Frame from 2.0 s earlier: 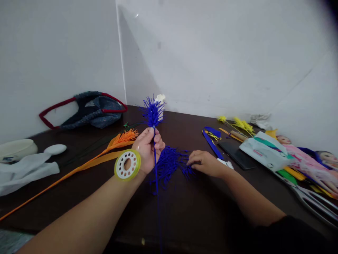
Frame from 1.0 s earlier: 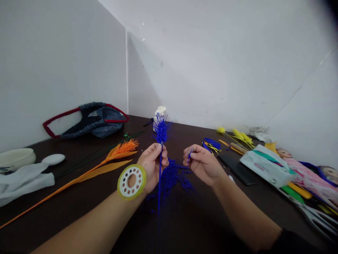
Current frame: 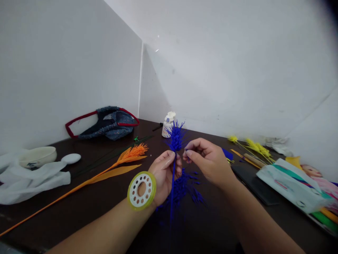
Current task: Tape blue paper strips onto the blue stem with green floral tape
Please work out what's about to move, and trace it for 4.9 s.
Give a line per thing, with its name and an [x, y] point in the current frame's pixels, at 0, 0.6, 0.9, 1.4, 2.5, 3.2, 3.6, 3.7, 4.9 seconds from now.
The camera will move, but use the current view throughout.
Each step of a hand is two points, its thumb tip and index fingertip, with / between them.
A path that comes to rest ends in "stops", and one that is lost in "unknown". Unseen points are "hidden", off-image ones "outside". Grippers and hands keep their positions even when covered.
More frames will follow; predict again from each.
blue paper wheat stem: [175, 153] [178, 154] [178, 154] [178, 152] [188, 169] [192, 170] [192, 169] [191, 169] hidden
yellow-green tape roll: [142, 190] [143, 192] [143, 192] [147, 195] [189, 193] [194, 207] [203, 213] [207, 218] hidden
left hand: [176, 152]/[176, 158] [178, 154]/[178, 160] [179, 154]/[178, 161] [180, 154]/[179, 163] [186, 171]/[181, 179] [192, 169]/[187, 182] stops
right hand: [187, 153]/[186, 151] [185, 153]/[180, 154] [184, 154]/[179, 156] [182, 152]/[182, 149] [190, 176]/[191, 176] [192, 172]/[193, 177] [191, 174]/[193, 175] [190, 176]/[190, 176] [180, 179]/[173, 170]

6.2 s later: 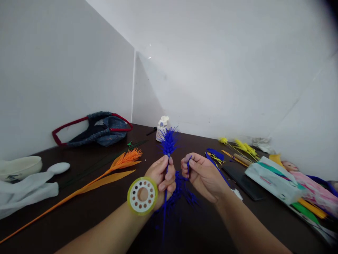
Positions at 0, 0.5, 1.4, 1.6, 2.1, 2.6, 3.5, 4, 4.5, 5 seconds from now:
blue paper wheat stem: [168, 157] [170, 157] [172, 158] [172, 158] [172, 159] [180, 165] [184, 169] [185, 169] [184, 167] [177, 160]
yellow-green tape roll: [143, 195] [142, 196] [144, 197] [144, 197] [177, 200] [197, 201] [193, 205] [193, 208] [196, 203] [195, 201]
small blue paper strip: [189, 164] [181, 152] [175, 156] [174, 157] hidden hidden hidden hidden hidden hidden
left hand: [168, 157]/[172, 161] [168, 157]/[174, 162] [172, 156]/[178, 163] [173, 157]/[177, 165] [175, 160]/[171, 169] [180, 166]/[175, 174] [185, 168]/[181, 184] [186, 171]/[185, 188] [186, 166]/[182, 175] [177, 160]/[177, 169]
right hand: [188, 161]/[187, 162] [183, 155]/[180, 152] [180, 158]/[176, 158] [180, 159]/[175, 159] [178, 167]/[177, 171] [183, 169]/[183, 172] [184, 171]/[190, 174] [184, 173]/[189, 181] [184, 169]/[186, 174] [186, 171]/[186, 171]

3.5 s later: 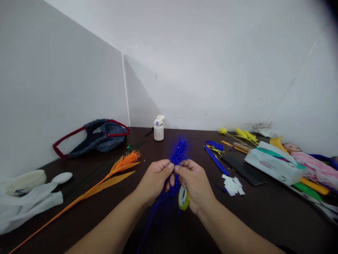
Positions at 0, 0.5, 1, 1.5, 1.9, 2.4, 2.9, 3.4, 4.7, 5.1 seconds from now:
blue paper wheat stem: [175, 164] [174, 164] [174, 162] [167, 156] [166, 156] [162, 154] [157, 151] [157, 151] [162, 154] [162, 155]
yellow-green tape roll: [184, 197] [182, 199] [187, 194] [186, 193] [188, 192] [152, 195] [131, 182] [132, 183] [134, 186] [134, 186]
small blue paper strip: hidden hidden hidden hidden hidden hidden hidden [189, 169] [163, 153] [163, 153]
left hand: [175, 163]/[173, 178] [174, 165]/[175, 182] [175, 161]/[173, 170] [167, 156]/[168, 165] [166, 154]/[167, 165] [162, 152]/[165, 160] [157, 150]/[158, 158] [158, 152]/[158, 157] [162, 155]/[165, 162] [163, 154]/[166, 164]
right hand: [174, 166]/[180, 168] [173, 167]/[179, 175] [174, 164]/[177, 168] [176, 166]/[177, 165] [177, 165]/[180, 173] [157, 186]/[156, 178] [134, 216]/[129, 182] [193, 167]/[188, 166] [170, 153]/[163, 157] [168, 154]/[163, 156]

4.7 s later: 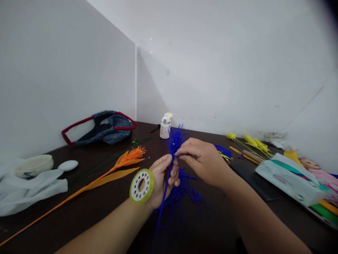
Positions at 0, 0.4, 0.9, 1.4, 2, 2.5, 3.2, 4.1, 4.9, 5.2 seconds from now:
blue paper wheat stem: [173, 155] [173, 156] [174, 156] [184, 166] [189, 170] [189, 169] [174, 156] [165, 151] [169, 152] [169, 153]
yellow-green tape roll: [142, 186] [142, 186] [151, 198] [183, 193] [197, 207] [199, 202] [175, 192] [138, 173] stops
small blue paper strip: hidden hidden hidden hidden hidden hidden hidden hidden [194, 176] [198, 169]
left hand: [173, 156]/[176, 164] [174, 155]/[177, 166] [174, 155]/[175, 167] [184, 167]/[177, 181] [190, 167]/[191, 186] [189, 170]/[187, 179] [176, 156]/[174, 164] [169, 150]/[166, 157] [170, 152]/[171, 157] [171, 153]/[172, 158]
right hand: [183, 155]/[175, 158] [180, 156]/[174, 158] [193, 149]/[193, 146] [184, 173]/[185, 172] [190, 172]/[196, 181] [189, 171]/[192, 177] [172, 193]/[177, 178] [155, 198]/[151, 182] [198, 177]/[192, 176] [199, 169]/[195, 168]

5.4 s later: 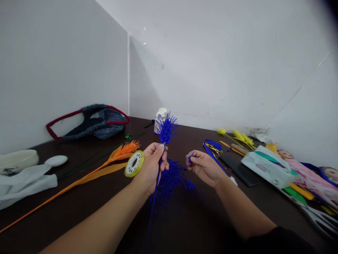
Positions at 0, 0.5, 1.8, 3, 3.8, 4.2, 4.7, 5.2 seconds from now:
blue paper wheat stem: [164, 145] [163, 144] [164, 144] [177, 157] [165, 145] [161, 142] [156, 140] [160, 141]
yellow-green tape roll: [135, 164] [134, 163] [134, 163] [185, 189] [176, 180] [136, 176] [132, 167] [135, 169]
small blue paper strip: [189, 160] [175, 144] [166, 142] hidden hidden hidden hidden hidden
left hand: [166, 144]/[165, 149] [164, 143]/[164, 150] [165, 144]/[164, 153] [175, 156]/[173, 167] [166, 145]/[167, 154] [162, 141]/[162, 151] [156, 138]/[159, 144] [160, 141]/[163, 147]
right hand: [189, 158]/[188, 158] [177, 147]/[177, 143] [168, 144]/[170, 141] [177, 159]/[182, 166] [174, 164]/[174, 163] [143, 185]/[142, 170] [193, 178]/[188, 179] [196, 182]/[191, 182]

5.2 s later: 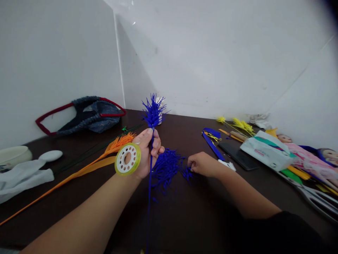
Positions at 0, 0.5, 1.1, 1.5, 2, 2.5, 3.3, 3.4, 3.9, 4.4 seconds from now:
blue paper wheat stem: [153, 130] [156, 131] [156, 131] [157, 132] [157, 132] [157, 133] [156, 132] [157, 132] [160, 134] [159, 134]
yellow-green tape roll: [128, 159] [130, 160] [131, 161] [132, 161] [131, 161] [132, 161] [131, 160] [131, 161] [133, 162] [133, 164]
small blue paper strip: hidden hidden hidden hidden [186, 161] [188, 153] [164, 126] [163, 128] [162, 127] [164, 130]
left hand: [154, 130]/[157, 135] [158, 132]/[160, 137] [158, 132]/[161, 138] [159, 132]/[162, 138] [159, 133]/[162, 138] [159, 132]/[162, 139] [157, 131]/[160, 139] [158, 131]/[161, 140] [161, 132]/[166, 142] [161, 133]/[162, 144]
right hand: [194, 169]/[189, 170] [192, 167]/[189, 168] [191, 167]/[187, 167] [192, 165]/[186, 165] [191, 164]/[188, 164] [187, 152]/[181, 150] [166, 128]/[163, 127] [166, 129]/[163, 127] [164, 129]/[162, 129] [168, 130]/[169, 126]

